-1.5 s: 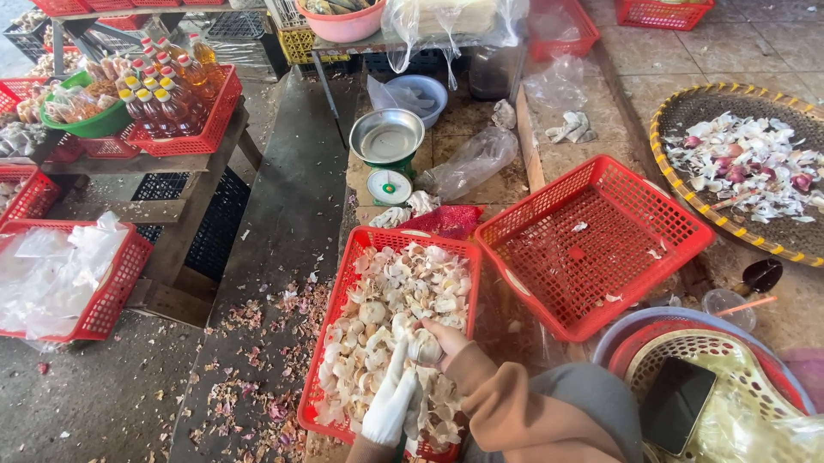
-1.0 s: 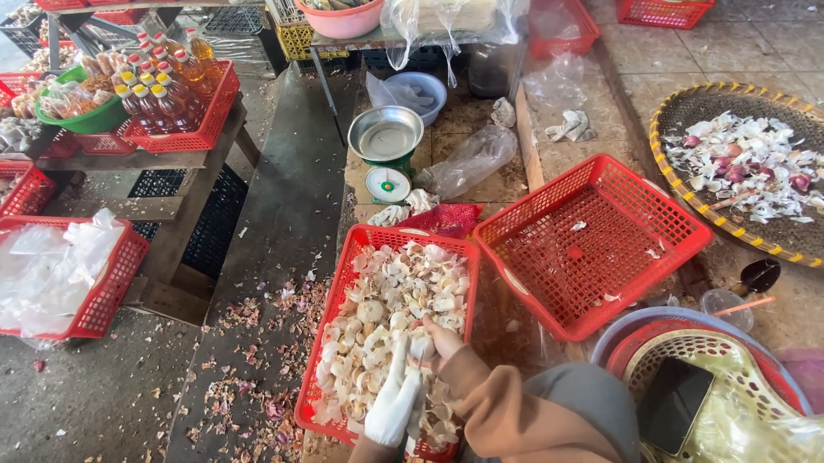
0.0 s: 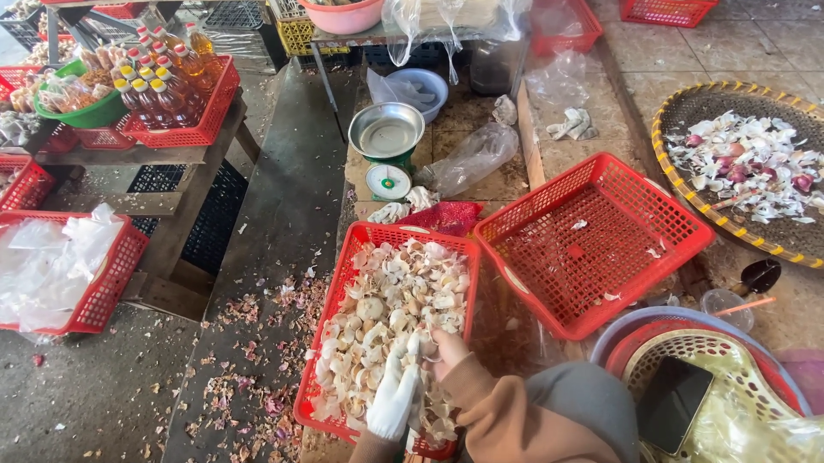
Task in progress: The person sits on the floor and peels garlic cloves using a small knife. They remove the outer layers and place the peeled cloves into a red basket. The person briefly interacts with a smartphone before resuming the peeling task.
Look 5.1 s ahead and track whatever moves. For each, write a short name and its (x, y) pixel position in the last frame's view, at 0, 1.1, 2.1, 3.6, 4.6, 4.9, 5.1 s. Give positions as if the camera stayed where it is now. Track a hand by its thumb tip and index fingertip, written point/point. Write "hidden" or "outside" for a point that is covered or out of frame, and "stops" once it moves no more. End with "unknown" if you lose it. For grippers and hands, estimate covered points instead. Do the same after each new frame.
small knife with green handle: (413, 418) (403, 406) hidden (394, 356) (395, 418) (411, 405) (405, 412)
white garlic bulb: (424, 346) (414, 361) (436, 353) (421, 346) (428, 320) (432, 331) (424, 338)
left hand: (414, 364)/(411, 341) (392, 357)/(416, 358) (414, 363)/(405, 352) (401, 354)/(387, 337) (409, 354)/(407, 337) (407, 355)/(399, 339) (405, 349)/(391, 335)
right hand: (432, 332)/(424, 333) (405, 369)/(415, 351) (427, 355)/(435, 347) (408, 344)/(404, 337) (417, 337)/(425, 330) (418, 329)/(440, 329) (417, 342)/(431, 335)

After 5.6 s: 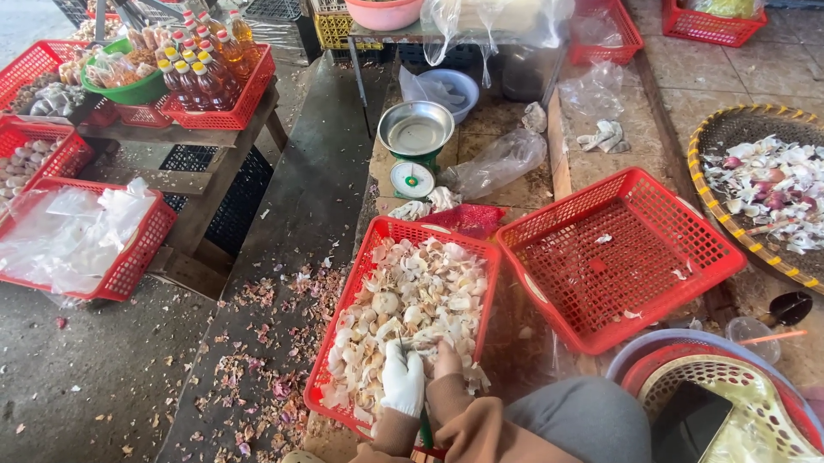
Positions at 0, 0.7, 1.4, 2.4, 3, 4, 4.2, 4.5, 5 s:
small knife with green handle: (422, 418) (405, 428) (407, 415) (403, 395) hidden hidden hidden (434, 410) hidden
white garlic bulb: (429, 350) (439, 333) (437, 306) hidden hidden hidden hidden hidden hidden
round garlic bulb with papery skin: (385, 302) (385, 302) (385, 302) (435, 313) (450, 337) (454, 353) (449, 358) (438, 352) (440, 343)
left hand: (409, 356)/(412, 350) (429, 359)/(426, 340) (407, 343)/(385, 325) (407, 354)/(397, 317) (451, 380)/(433, 331) (441, 383)/(436, 337) (439, 369)/(440, 335) (420, 348)/(446, 348) (437, 371)/(433, 332)
right hand: (441, 343)/(428, 346) (435, 337)/(439, 314) (432, 316)/(447, 284) (430, 290)/(429, 290) (459, 312)/(442, 320) (446, 324)/(441, 335) (444, 330)/(438, 328) (454, 338)/(444, 328) (443, 315)/(421, 328)

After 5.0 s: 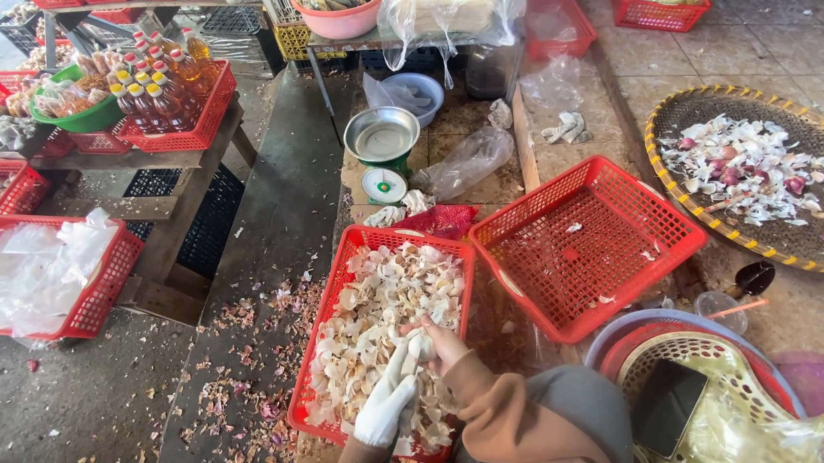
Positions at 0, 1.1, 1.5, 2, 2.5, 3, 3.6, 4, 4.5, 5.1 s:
small knife with green handle: hidden hidden (417, 428) (408, 431) (402, 409) (407, 430) (392, 422) (392, 425) (379, 403) (368, 406)
round garlic bulb with papery skin: (421, 345) (421, 343) (411, 349) (420, 343) (415, 348) (413, 349) (408, 338) (405, 344) (403, 340) (395, 356)
left hand: (417, 375)/(412, 336) (414, 368)/(409, 333) (402, 357)/(410, 339) (416, 372)/(412, 340) (377, 357)/(411, 357) (412, 364)/(410, 350) (388, 365)/(381, 338) (393, 362)/(397, 346) (361, 356)/(376, 361) (357, 362)/(378, 367)
right hand: (423, 317)/(401, 331) (418, 317)/(419, 317) (419, 325)/(405, 335) (426, 313)/(408, 330) (427, 335)/(432, 324) (422, 320)/(416, 329) (410, 344)/(406, 324) (404, 353)/(400, 331) (408, 346)/(404, 334) (386, 368)/(384, 358)

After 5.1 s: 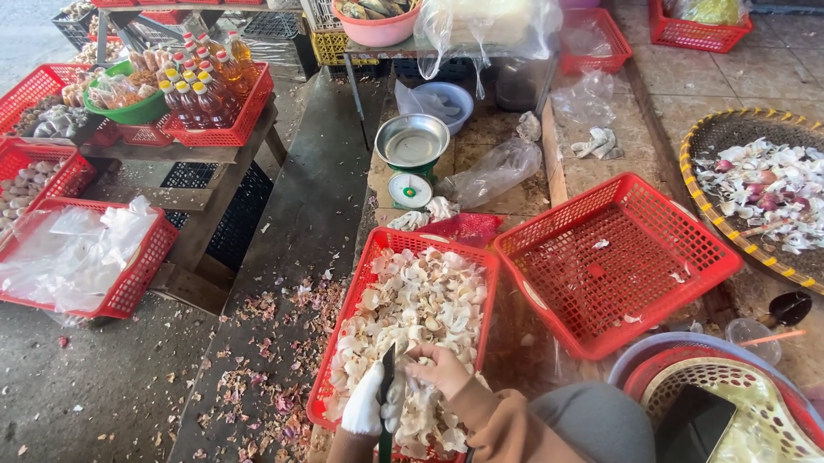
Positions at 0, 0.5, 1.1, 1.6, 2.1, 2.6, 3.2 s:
small knife with green handle: (386, 405) (398, 407) (404, 431) (420, 419) (401, 410) (403, 424) (408, 427)
round garlic bulb with papery skin: (415, 359) (428, 335) (427, 340) (424, 346) (427, 336) (416, 344) (419, 351)
left hand: (378, 361)/(398, 368) (386, 360)/(395, 329) (419, 370)/(408, 332) (414, 360)/(408, 342) (387, 354)/(378, 334) (411, 366)/(405, 334) (410, 361)/(420, 353)
right hand: (405, 370)/(403, 360) (424, 336)/(429, 330) (430, 351)/(426, 324) (416, 361)/(417, 338) (437, 342)/(432, 323) (422, 352)/(420, 328) (416, 359)/(420, 350)

